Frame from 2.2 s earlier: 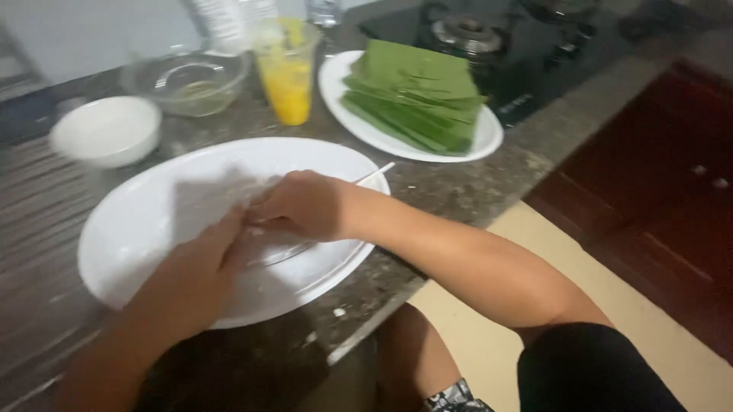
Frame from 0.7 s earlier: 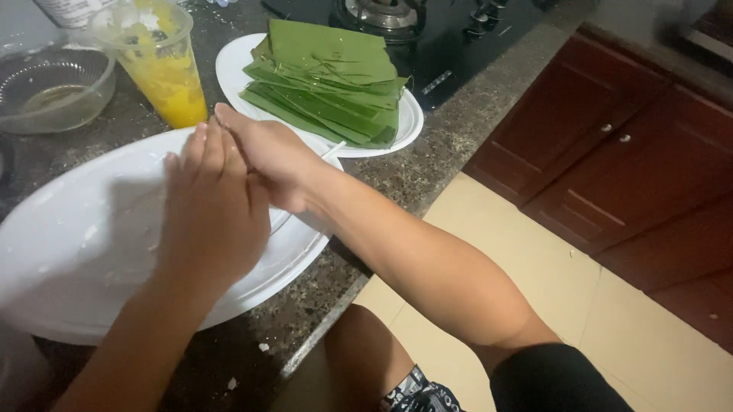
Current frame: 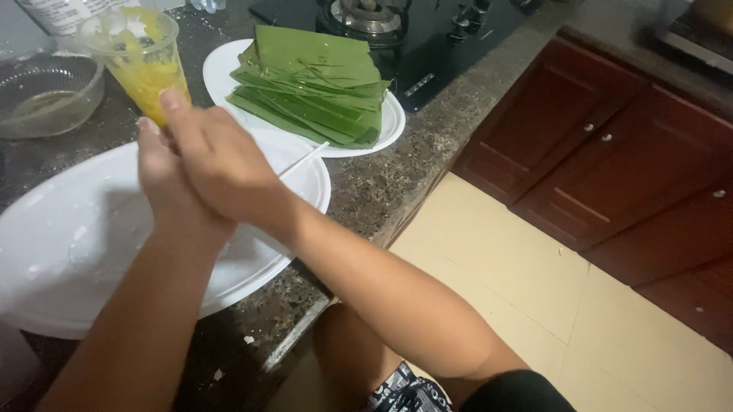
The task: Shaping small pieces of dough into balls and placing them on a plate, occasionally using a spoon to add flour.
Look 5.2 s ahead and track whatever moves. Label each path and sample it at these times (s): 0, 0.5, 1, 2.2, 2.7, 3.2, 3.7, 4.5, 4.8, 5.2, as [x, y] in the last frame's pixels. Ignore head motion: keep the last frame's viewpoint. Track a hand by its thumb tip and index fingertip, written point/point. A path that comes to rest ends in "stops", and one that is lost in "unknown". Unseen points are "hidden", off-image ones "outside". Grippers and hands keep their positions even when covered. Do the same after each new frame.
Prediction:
white plastic spoon: [287, 171] [287, 171] [287, 171] [287, 171] [287, 171] [287, 171] [287, 171] [274, 182] [272, 183] [157, 212]
left hand: [150, 122]/[192, 117] [158, 140]/[170, 145] [172, 138]/[181, 164] [192, 179]/[176, 198] [179, 168]/[188, 179] [154, 156]/[186, 167] [201, 176]/[196, 197] [178, 186]/[164, 186] [184, 176]/[179, 194] [123, 221]/[123, 200]
right hand: [163, 129]/[175, 141] [144, 120]/[162, 103] [168, 131]/[171, 184] [198, 176]/[208, 187] [203, 145]/[195, 165] [211, 166]/[238, 176] [233, 167]/[221, 168] [304, 166]/[302, 165] [298, 164]/[300, 157] [221, 175]/[219, 178]

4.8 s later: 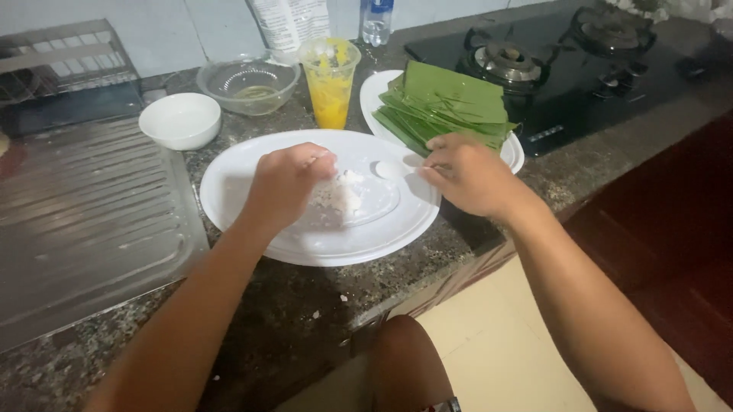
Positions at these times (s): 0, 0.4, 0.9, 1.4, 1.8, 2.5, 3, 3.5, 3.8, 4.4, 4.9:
white plastic spoon: [415, 171] [356, 165] [340, 165] [340, 172] [351, 188] [304, 189] [293, 187] [296, 183] [312, 180] [233, 100] [214, 115]
left hand: [338, 158]/[329, 170] [293, 178]/[295, 165] [229, 177]/[254, 184] [240, 192]/[244, 209] [253, 217]/[236, 237] [242, 229]/[241, 220] [235, 230]/[235, 222] [227, 232]/[230, 237] [222, 224]/[220, 234] [231, 212]/[231, 224] [229, 208]/[221, 236]
right hand: [422, 170]/[423, 167] [364, 163]/[359, 166] [352, 175]/[351, 178] [373, 170]/[365, 161] [376, 194]/[368, 183] [326, 187]/[315, 185] [321, 183]/[307, 180] [325, 182]/[313, 179] [345, 190]/[324, 174] [252, 97]/[249, 94] [222, 108]/[223, 111]

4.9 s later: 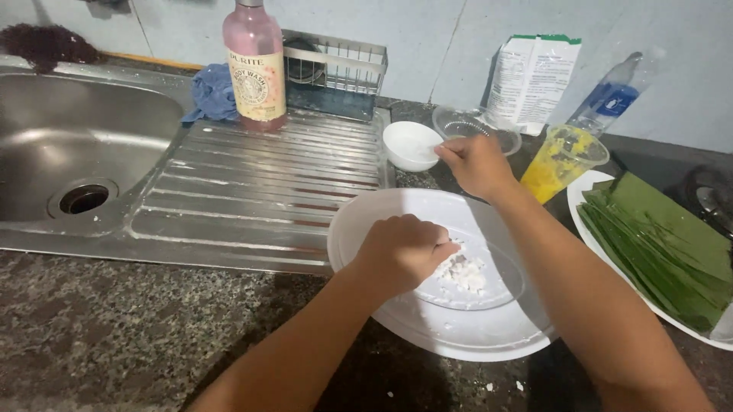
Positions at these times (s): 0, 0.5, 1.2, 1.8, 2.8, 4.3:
white plastic spoon: [438, 150] [452, 144] [549, 259] [569, 257] [453, 139] [554, 297]
left hand: [444, 241]/[425, 261] [419, 229]/[413, 244] [427, 222]/[433, 232] [432, 226]/[428, 244] [430, 243]/[438, 225] [423, 249]/[446, 243]
right hand: [445, 147]/[441, 148] [467, 143]/[458, 146] [582, 264]/[566, 252] [608, 263]/[588, 254] [463, 136]/[482, 155] [575, 317]/[569, 290]

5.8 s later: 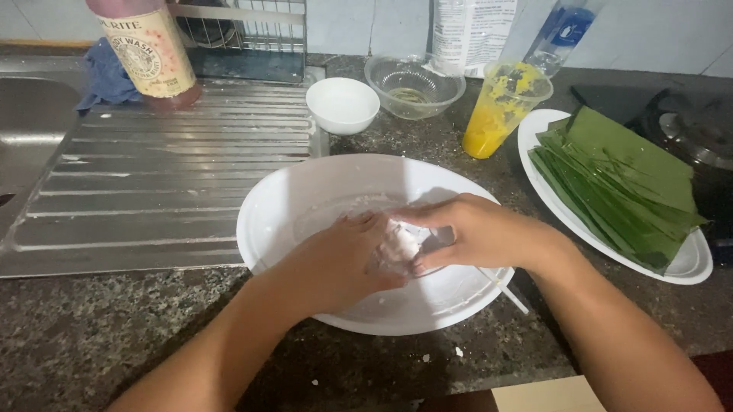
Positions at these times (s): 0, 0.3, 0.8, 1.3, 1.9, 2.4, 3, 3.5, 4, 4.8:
lump of white dough: [400, 243] [402, 241] [398, 241] [400, 241] [371, 241] [366, 236] [363, 231] [360, 232] [371, 234] [362, 233]
left hand: [408, 273]/[380, 222] [400, 268]/[386, 225] [370, 246]/[372, 232] [397, 283]/[373, 234] [321, 270]/[331, 258] [355, 265]/[330, 254] [348, 251]/[340, 236] [349, 237]/[339, 243] [342, 221]/[345, 229] [356, 256]/[357, 221]
right hand: [410, 270]/[389, 214] [408, 270]/[392, 214] [404, 272]/[390, 210] [407, 275]/[385, 215] [354, 279]/[356, 224] [350, 258]/[354, 223] [354, 243]/[358, 225] [355, 243]/[354, 229] [360, 264]/[358, 224] [367, 244]/[366, 225]

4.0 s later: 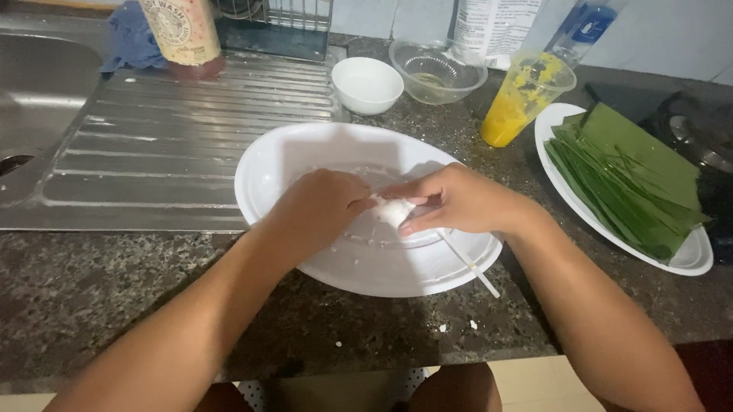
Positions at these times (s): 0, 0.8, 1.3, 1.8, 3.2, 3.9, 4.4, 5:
white plastic spoon: [458, 253] [458, 253] [458, 253] [458, 253] [460, 208] [423, 169] [423, 169] [400, 167]
lump of white dough: [392, 211] [385, 207] [394, 209] [407, 209] [376, 213] stops
left hand: [366, 195]/[366, 204] [381, 228]/[380, 196] [387, 220]/[380, 199] [389, 206]/[375, 208] [382, 236]/[361, 198] [349, 229]/[352, 205] [328, 203]/[342, 184] [343, 196]/[343, 192]
right hand: [387, 234]/[384, 198] [390, 218]/[389, 201] [413, 200]/[411, 207] [408, 232]/[397, 195] [443, 219]/[435, 195] [416, 168]/[408, 158] [419, 172]/[412, 166] [396, 170]/[386, 168]

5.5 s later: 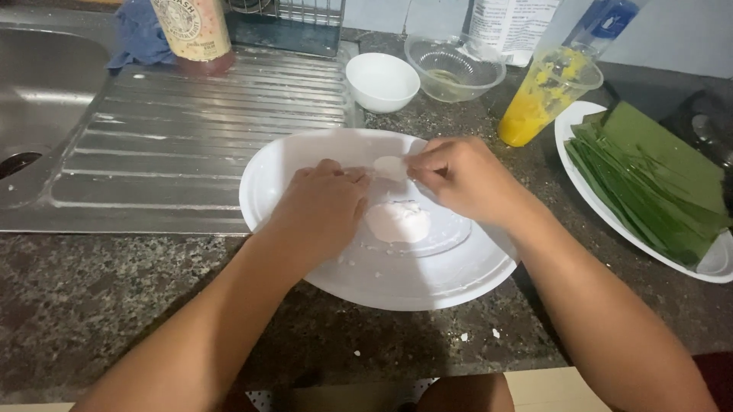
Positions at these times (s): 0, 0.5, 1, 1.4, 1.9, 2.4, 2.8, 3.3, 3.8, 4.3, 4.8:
white plastic spoon: [421, 171] [424, 185] [474, 155] [470, 167] [463, 161] [461, 160] [461, 159] [505, 180] [520, 195] [529, 197] [529, 197]
lump of white dough: [397, 221] [397, 221] [397, 221] [397, 221] [397, 221] [397, 221] [409, 217] [402, 219] [389, 215] [389, 215] [383, 210]
left hand: [360, 197]/[368, 181] [351, 202]/[352, 194] [341, 191]/[343, 193] [349, 189]/[356, 174] [355, 190]/[373, 166] [369, 192]/[385, 177] [415, 235]/[410, 206] [406, 227]/[402, 210] [391, 206]/[402, 213] [379, 242]/[359, 186] [380, 219]/[367, 202]
right hand: [411, 170]/[399, 170] [416, 184]/[405, 182] [471, 153]/[459, 140] [459, 166]/[446, 154] [454, 160]/[444, 151] [450, 162]/[439, 152] [450, 159]/[441, 150] [504, 192]/[495, 183] [491, 180]/[473, 170] [398, 235]/[391, 191] [396, 214]/[386, 192]

